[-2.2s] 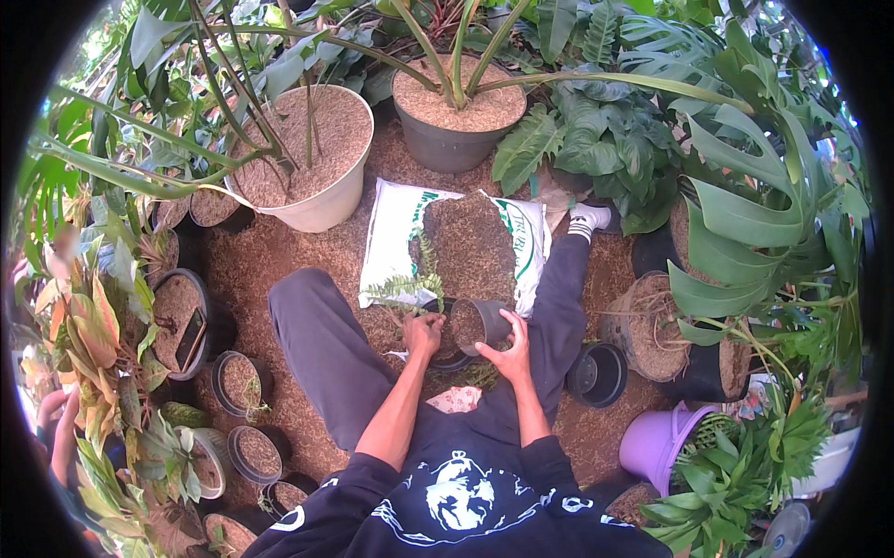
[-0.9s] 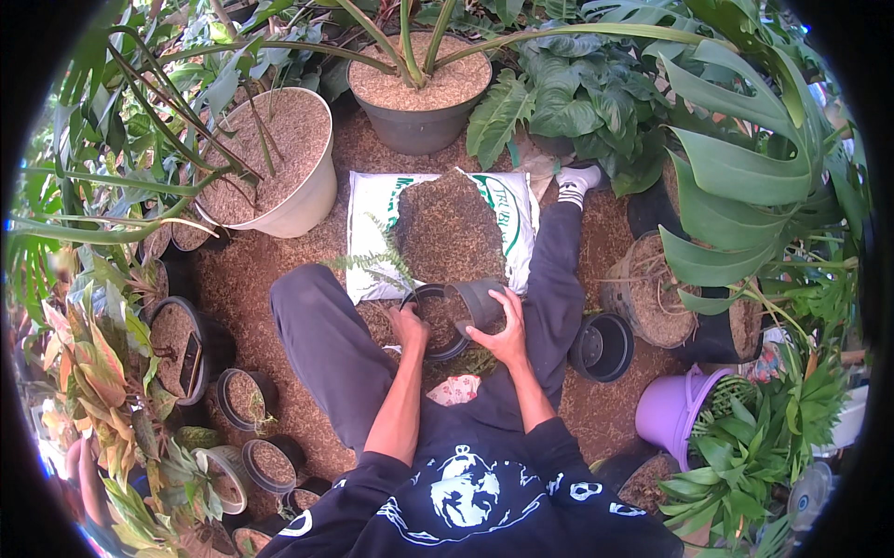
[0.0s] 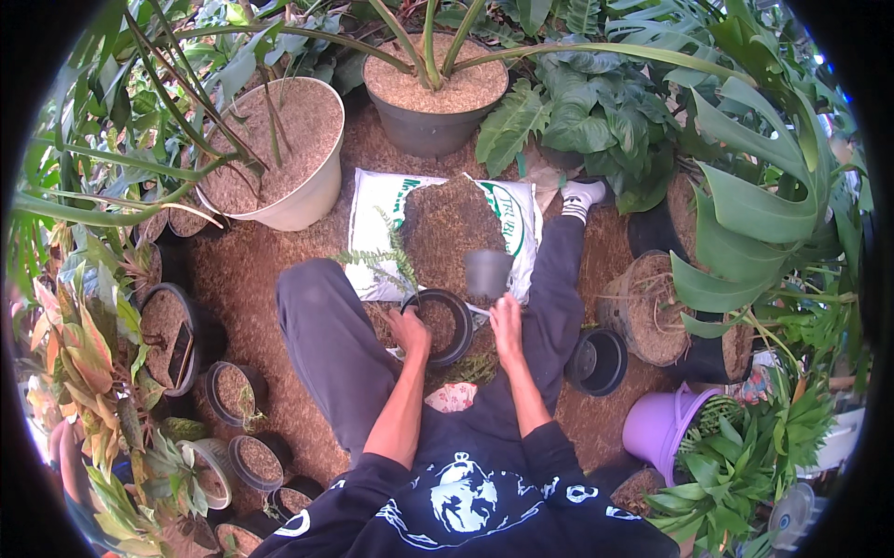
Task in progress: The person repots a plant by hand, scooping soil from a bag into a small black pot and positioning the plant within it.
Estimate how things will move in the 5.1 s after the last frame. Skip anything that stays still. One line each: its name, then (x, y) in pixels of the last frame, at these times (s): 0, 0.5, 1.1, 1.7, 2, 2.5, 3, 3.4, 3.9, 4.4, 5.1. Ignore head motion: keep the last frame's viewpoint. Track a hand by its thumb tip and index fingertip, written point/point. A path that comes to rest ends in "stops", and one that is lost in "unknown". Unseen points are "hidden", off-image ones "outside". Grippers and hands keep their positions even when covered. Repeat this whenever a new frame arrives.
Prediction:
small dark gray plastic pot: (487, 273) (451, 267) (451, 267) (451, 267) (451, 267) (451, 267) (451, 267) (451, 267) (446, 265) (442, 252) (456, 247)
small green fern: (390, 262) (387, 271) (379, 287) (372, 284) (367, 291) (364, 291) (364, 288) (368, 291) (375, 291) (378, 296) (386, 299)
left hand: (416, 320)/(414, 309) (421, 322)/(413, 314) (421, 323)/(418, 319) (415, 327)/(413, 323) (411, 332)/(409, 327) (410, 328)/(408, 325) (405, 327)/(406, 323) (410, 327)/(407, 324) (418, 329)/(416, 323) (421, 332)/(419, 326) (427, 333)/(424, 326)
right hand: (500, 301)/(504, 293) (425, 319)/(420, 307) (428, 321)/(433, 313) (441, 315)/(441, 311) (445, 314)/(443, 312) (454, 316)/(447, 312) (484, 359)/(428, 314) (472, 288)/(465, 277) (448, 283)/(472, 263) (436, 262)/(464, 232) (441, 266)/(479, 229)

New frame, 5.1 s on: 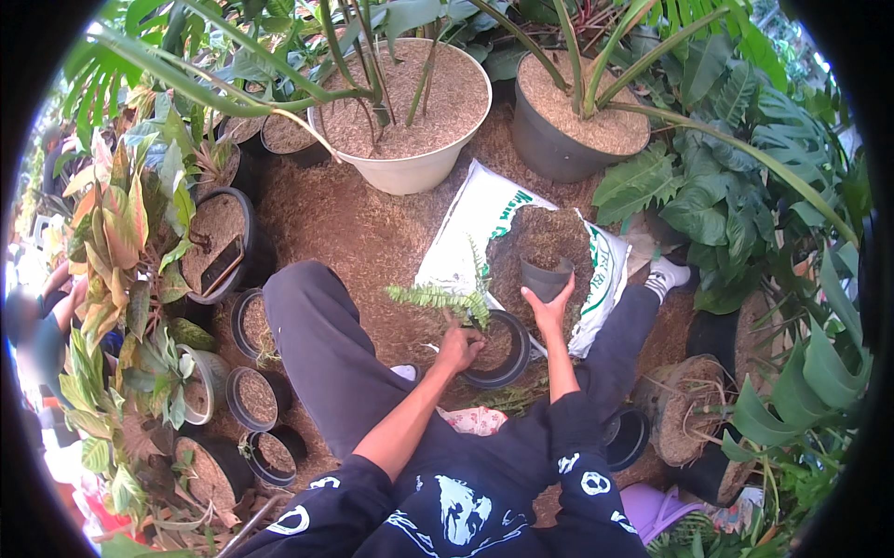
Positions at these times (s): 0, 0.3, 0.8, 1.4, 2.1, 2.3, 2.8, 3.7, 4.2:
small dark gray plastic pot: (545, 278) (560, 304) (524, 356) (527, 354) (526, 352) (527, 354) (552, 332) (527, 290) (532, 284)
small green fern: (455, 299) (463, 304) (459, 288) (477, 280) (476, 280) (475, 280) (464, 279) (491, 314) (478, 328)
right hand: (524, 290)/(572, 270) (539, 329)/(586, 295) (523, 391)/(551, 332) (520, 382)/(551, 333) (517, 380)/(548, 336) (519, 380)/(553, 338) (548, 345)/(571, 324) (515, 308)/(546, 276) (518, 301)/(558, 277)

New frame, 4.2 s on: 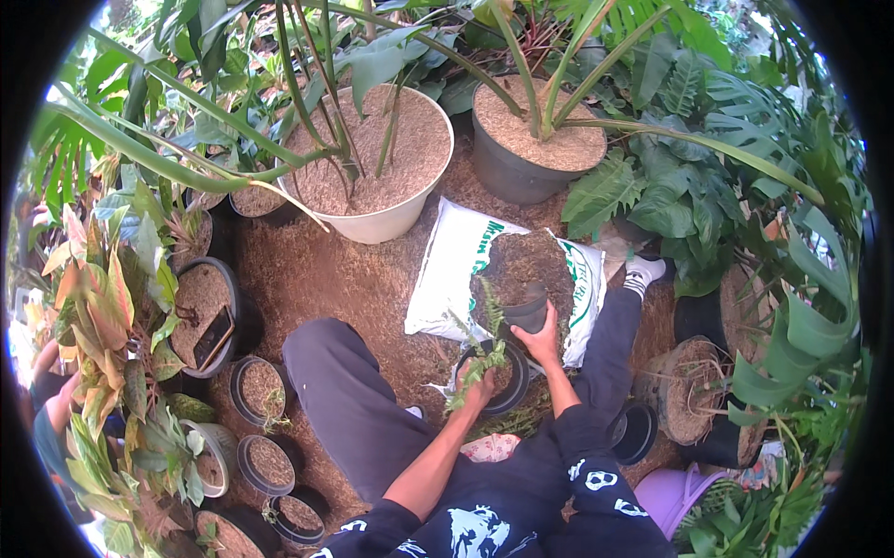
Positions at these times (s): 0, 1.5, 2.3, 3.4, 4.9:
small dark gray plastic pot: (524, 310) (528, 387) (527, 385) (552, 368) (522, 313)
small green fern: (479, 360) (479, 322) (477, 319) (456, 330) (482, 389)
right hand: (513, 329)/(547, 299) (523, 415)/(549, 369) (522, 411)/(550, 366) (538, 391)/(575, 360) (513, 332)/(540, 299)

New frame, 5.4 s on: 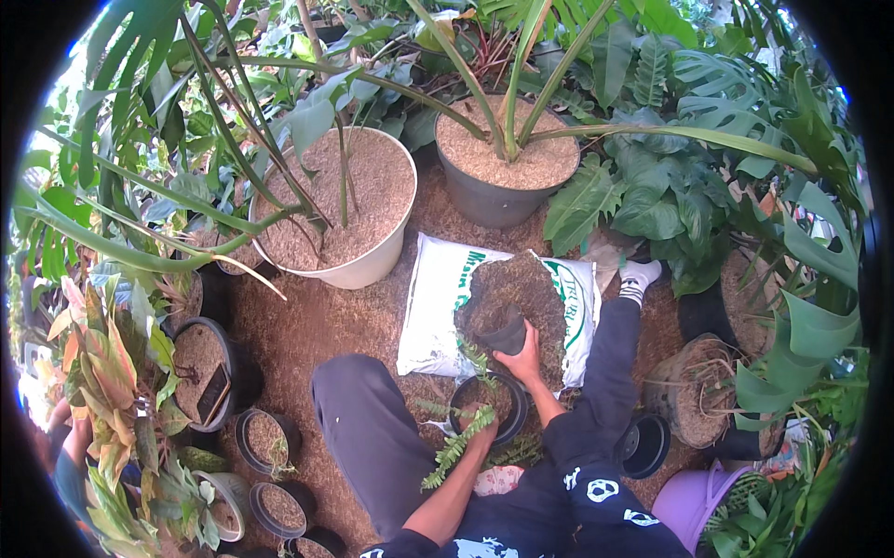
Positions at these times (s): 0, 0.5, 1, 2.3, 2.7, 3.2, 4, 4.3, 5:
small dark gray plastic pot: (501, 332) (535, 363) (545, 440) (546, 431) (540, 435) (543, 434) (533, 438) (542, 438) (538, 449)
small green fern: (472, 423) (479, 406) (468, 403) (457, 413) (457, 413) (464, 410) (452, 391) (455, 388) (451, 372)
left hand: (492, 412)/(488, 412) (498, 404)/(491, 401) (494, 401)/(489, 402) (481, 410)/(476, 399) (482, 411)/(477, 399) (487, 412)/(481, 406) (480, 403)/(473, 396) (482, 403)/(478, 394) (485, 393)/(480, 387)
right hand: (497, 353)/(526, 318) (527, 373)/(562, 335) (527, 440)/(565, 400) (520, 441)/(547, 396) (519, 442)/(546, 395) (522, 440)/(551, 395) (518, 439)/(547, 394) (522, 437)/(555, 392) (525, 442)/(551, 397)

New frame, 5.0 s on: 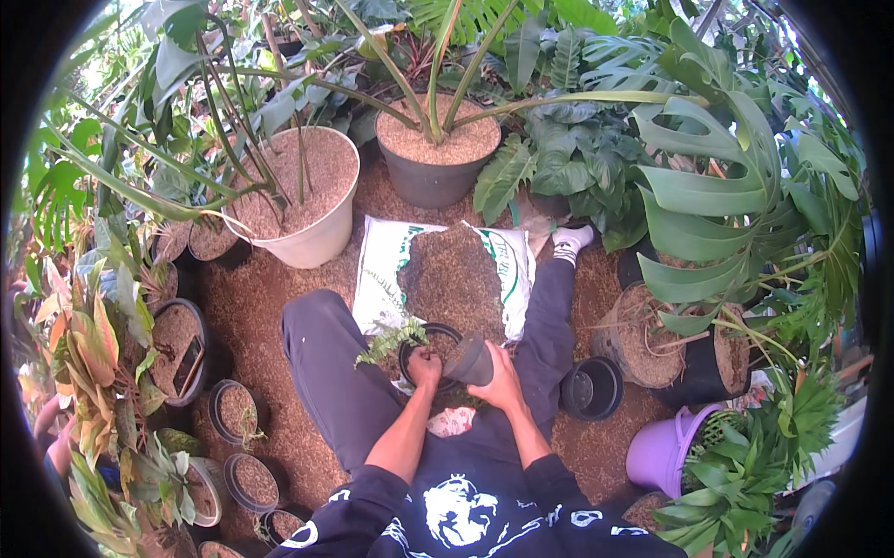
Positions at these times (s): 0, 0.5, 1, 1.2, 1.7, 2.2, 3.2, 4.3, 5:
small dark gray plastic pot: (468, 361) (461, 360) (455, 351) (453, 349) (459, 340) (445, 295) stops
small green fern: (400, 336) (403, 344) (406, 347) (407, 346) (409, 348) (424, 331) (403, 332) (405, 333) (415, 331)
left hand: (433, 354)/(429, 349) (435, 357)/(429, 354) (437, 346)/(430, 350) (437, 344)/(431, 350) (442, 347)/(429, 346) (455, 349)/(437, 339) (440, 343)/(439, 341) (448, 349)/(447, 352) (453, 346)/(450, 352)
right hand: (472, 387)/(490, 341) (472, 389)/(484, 341) (474, 385)/(489, 338) (475, 386)/(488, 338) (475, 373)/(502, 331) (472, 341)/(478, 329) (464, 349)/(465, 342) (450, 359)/(452, 349) (454, 356)/(458, 348)

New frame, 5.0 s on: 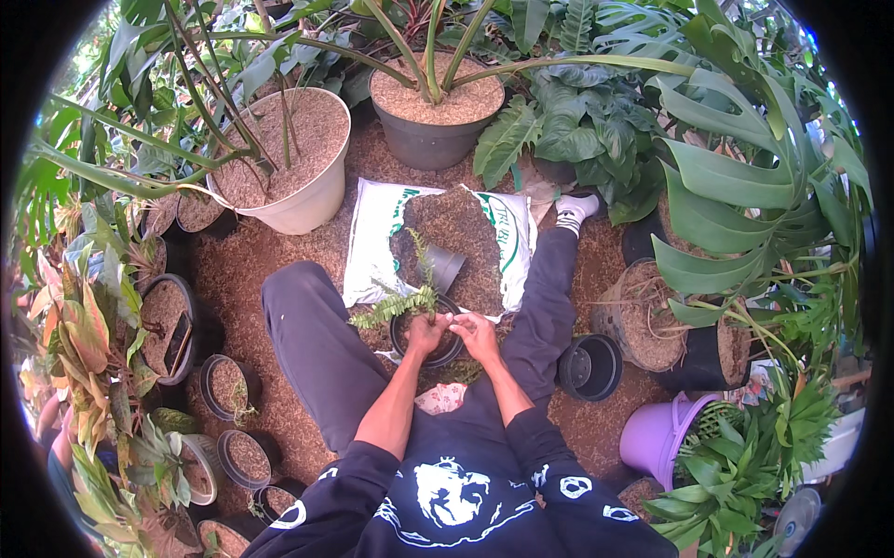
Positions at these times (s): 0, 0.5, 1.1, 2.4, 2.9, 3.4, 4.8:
small green fern: (411, 300) (412, 299) (406, 302) (404, 304) (415, 302) (406, 305) (390, 315)
left hand: (450, 317)/(447, 322) (451, 316)/(447, 322) (449, 315)/(448, 326) (447, 312)/(446, 325) (450, 314)/(446, 329) (448, 314)/(449, 325) (431, 318)/(429, 325)

